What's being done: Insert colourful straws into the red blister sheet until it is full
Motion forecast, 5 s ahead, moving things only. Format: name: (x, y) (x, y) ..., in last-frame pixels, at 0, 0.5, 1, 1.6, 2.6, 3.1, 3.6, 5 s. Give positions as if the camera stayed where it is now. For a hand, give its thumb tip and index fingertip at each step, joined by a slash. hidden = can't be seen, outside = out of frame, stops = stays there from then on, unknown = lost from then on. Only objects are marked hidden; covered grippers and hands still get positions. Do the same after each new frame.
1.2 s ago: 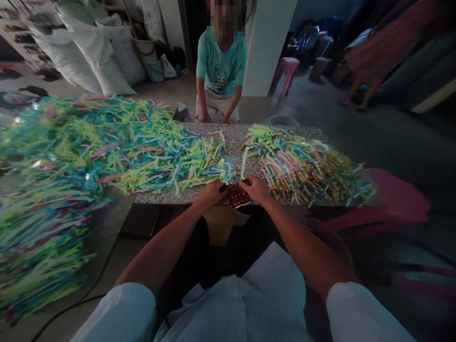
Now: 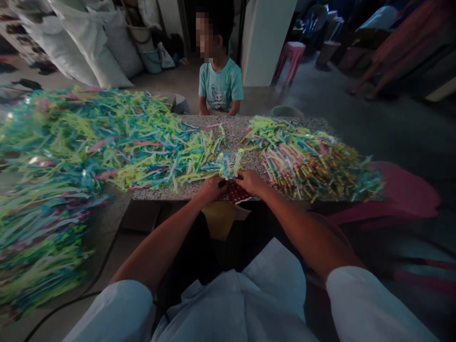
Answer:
pink straw: hidden hidden (271, 175) (253, 170) (242, 168) (236, 165) stops
right hand: (234, 180)/(234, 181) (232, 185)/(232, 180) (273, 187)/(279, 189) (257, 177)/(260, 183) (238, 180)/(236, 181) (237, 181)/(236, 181) (236, 181)/(236, 181) (249, 180)/(251, 187)

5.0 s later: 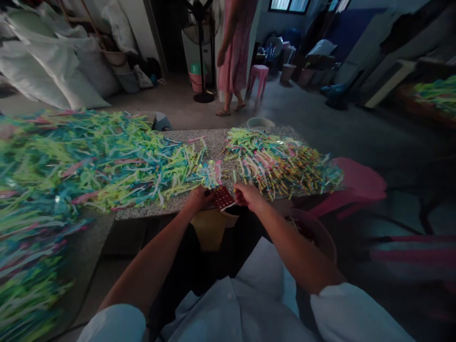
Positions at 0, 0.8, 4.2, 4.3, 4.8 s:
pale green straw: (234, 181) (234, 173) (225, 175) stops
right hand: (233, 186)/(235, 192) (224, 183)/(224, 185) (223, 185)/(227, 190) stops

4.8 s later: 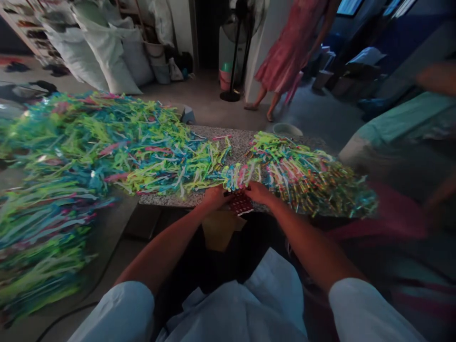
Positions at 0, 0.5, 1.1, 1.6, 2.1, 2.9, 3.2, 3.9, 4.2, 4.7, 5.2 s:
red blister sheet: (240, 202) (240, 202) (237, 197) (238, 198) (238, 197) (235, 199) (233, 200) (233, 200) (235, 201) (231, 203) (235, 201)
pink straw: (241, 176) (237, 176) (233, 170) (234, 171) (234, 171) (234, 172) (234, 172) (234, 173) (235, 173) hidden hidden
pale green straw: (247, 175) (244, 174) (238, 168) (239, 169) (238, 169) hidden hidden hidden hidden hidden hidden
blue straw: hidden hidden hidden hidden (283, 192) (250, 183) (250, 184) (249, 184) (248, 183) (231, 178) (231, 176)
right hand: (243, 190)/(244, 192) (243, 192)/(240, 190) (282, 179)/(283, 178) (291, 204)/(294, 204) (286, 205)/(287, 207) (236, 193)/(234, 192) unknown

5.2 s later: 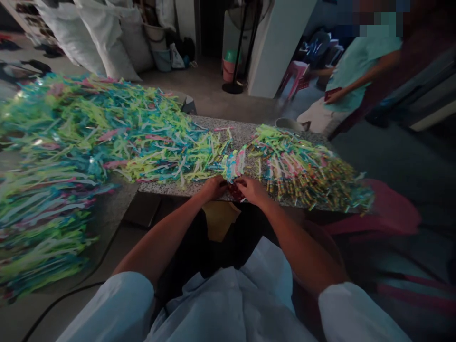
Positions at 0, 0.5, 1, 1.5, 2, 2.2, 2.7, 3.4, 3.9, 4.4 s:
green straw: (259, 169) (259, 169) (261, 169) (246, 173) (238, 167) (238, 167) (235, 168) (235, 165) hidden hidden
blue straw: hidden (269, 173) (269, 173) (269, 173) (269, 173) (269, 173) (269, 173) (271, 172) (266, 176) (253, 170)
right hand: (239, 184)/(237, 183) (268, 180)/(271, 183) (259, 182)/(261, 184) (234, 185)/(234, 183) (233, 185)/(233, 182) (233, 185)/(234, 183) (233, 184)/(233, 185) (268, 182)/(271, 183) (245, 177)/(247, 178) (237, 182)/(235, 184)

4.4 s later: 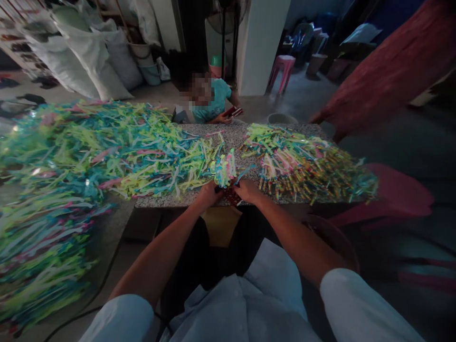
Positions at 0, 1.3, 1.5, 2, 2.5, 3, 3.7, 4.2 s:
blue straw: (244, 173) (231, 171) (230, 171) hidden hidden hidden hidden hidden
right hand: (233, 186)/(232, 187) (230, 187)/(231, 183) (231, 186)/(231, 183) (265, 174)/(265, 169) unknown

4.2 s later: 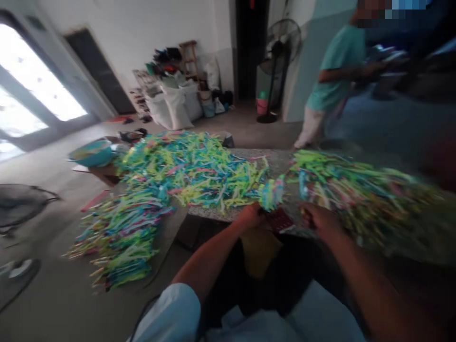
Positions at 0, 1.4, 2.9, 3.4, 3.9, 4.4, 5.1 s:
yellow-green straw: hidden hidden hidden (322, 202) (320, 206) (289, 192) (286, 194)

